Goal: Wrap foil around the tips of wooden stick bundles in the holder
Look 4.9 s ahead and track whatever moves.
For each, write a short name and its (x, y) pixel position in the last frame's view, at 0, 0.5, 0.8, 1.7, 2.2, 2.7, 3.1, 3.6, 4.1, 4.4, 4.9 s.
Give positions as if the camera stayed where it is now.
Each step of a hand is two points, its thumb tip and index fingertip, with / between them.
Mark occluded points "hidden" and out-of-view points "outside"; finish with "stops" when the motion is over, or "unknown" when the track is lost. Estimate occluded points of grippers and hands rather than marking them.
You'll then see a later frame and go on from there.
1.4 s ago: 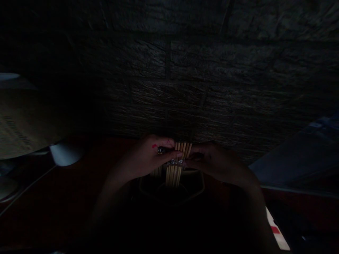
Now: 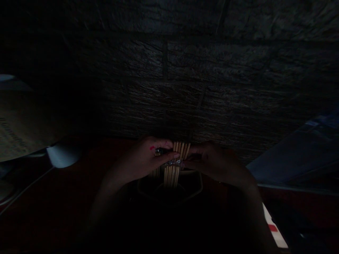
left hand: (179, 154)/(180, 153) (179, 152)/(178, 152) (180, 152)/(182, 147) (181, 149)/(180, 137) (151, 148)/(150, 140) (134, 188)/(133, 178) (130, 192)/(131, 182) (140, 188)/(140, 178) (157, 178)/(157, 170) (157, 177)/(156, 170) (157, 168)/(153, 157)
right hand: (179, 165)/(171, 158) (180, 165)/(172, 159) (180, 164)/(172, 158) (184, 162)/(177, 155) (202, 168)/(197, 164) (203, 190)/(201, 185) (201, 202)/(199, 189) (190, 190)/(186, 183) (182, 179)/(185, 178) (182, 178)/(188, 177) (189, 183)/(197, 181)

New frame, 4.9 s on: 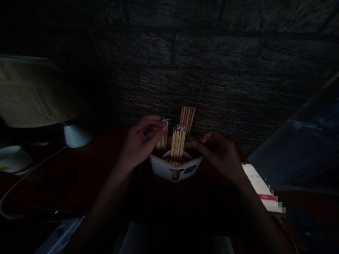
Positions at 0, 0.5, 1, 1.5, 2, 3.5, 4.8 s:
left hand: (167, 129)/(163, 122) (175, 143)/(175, 140) (176, 144)/(176, 140) (177, 146)/(178, 141) (177, 147)/(177, 137) (177, 146)/(177, 140) (175, 146)/(174, 136)
right hand: (194, 144)/(201, 144) (183, 145)/(183, 140) (181, 146)/(178, 144) (181, 149)/(179, 142) (180, 151)/(178, 142) (180, 149)/(179, 145) (182, 150)/(180, 145)

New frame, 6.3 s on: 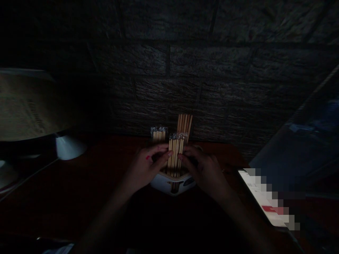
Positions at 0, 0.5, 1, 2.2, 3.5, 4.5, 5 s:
left hand: (171, 154)/(175, 147) (175, 154)/(174, 143) (175, 154)/(174, 144) (163, 144)/(162, 140) (168, 154)/(167, 140) (172, 160)/(178, 155) (172, 157)/(177, 157)
right hand: (181, 157)/(178, 153) (179, 159)/(177, 148) (179, 159)/(178, 147) (186, 160)/(188, 149) (184, 161)/(180, 157) (181, 163)/(175, 159) (179, 164)/(176, 160)

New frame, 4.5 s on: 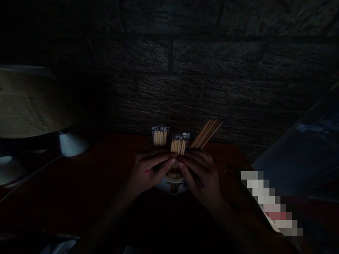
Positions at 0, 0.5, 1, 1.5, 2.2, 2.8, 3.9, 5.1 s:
left hand: (173, 161)/(179, 156) (172, 158)/(177, 158) (172, 158)/(176, 160) (169, 156)/(171, 159) (168, 155)/(168, 146) (169, 155)/(169, 149) (172, 148)/(176, 146) (176, 138)/(177, 138)
right hand: (181, 165)/(176, 160) (180, 165)/(176, 161) (182, 164)/(179, 160) (183, 164)/(183, 165) (183, 164)/(183, 161) (183, 163)/(182, 161) (182, 163)/(183, 164) (182, 163)/(182, 164)

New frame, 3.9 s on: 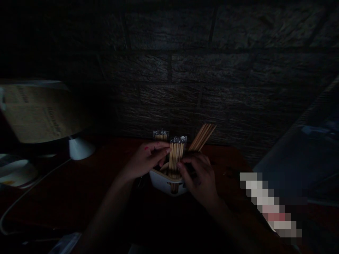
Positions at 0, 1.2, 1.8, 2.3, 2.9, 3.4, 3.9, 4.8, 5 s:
left hand: (171, 150)/(175, 148) (174, 141)/(176, 141) (173, 137)/(173, 143) (176, 141)/(175, 141) (173, 140)/(175, 142) (176, 149)/(178, 150) (178, 153)/(179, 156) stops
right hand: (181, 163)/(181, 165) (181, 164)/(180, 165) (180, 164)/(180, 165) (181, 164)/(180, 166) (173, 150)/(175, 139) (178, 145)/(173, 144) (179, 146)/(173, 140) (172, 145)/(171, 132) (171, 141)/(170, 130)

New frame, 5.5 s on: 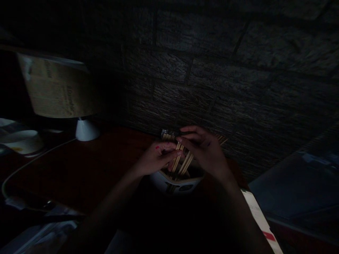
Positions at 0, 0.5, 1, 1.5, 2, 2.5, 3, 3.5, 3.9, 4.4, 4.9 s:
left hand: (182, 152)/(183, 157) (182, 155)/(179, 161) (186, 159)/(185, 157) (185, 160)/(180, 163) (184, 159)/(181, 160) (186, 162)/(182, 164) (186, 161)/(182, 164) (187, 164)/(185, 162) (188, 164)/(185, 163) (187, 163)/(186, 162) (180, 159)/(181, 152)
right hand: (177, 139)/(179, 132) (197, 146)/(194, 140) (187, 151)/(182, 151) (186, 145)/(182, 146) (190, 150)/(187, 138) (188, 151)/(183, 145) (191, 145)/(187, 140) (189, 149)/(186, 142) (189, 150)/(186, 142) (206, 137)/(203, 134) (190, 168)/(188, 161)

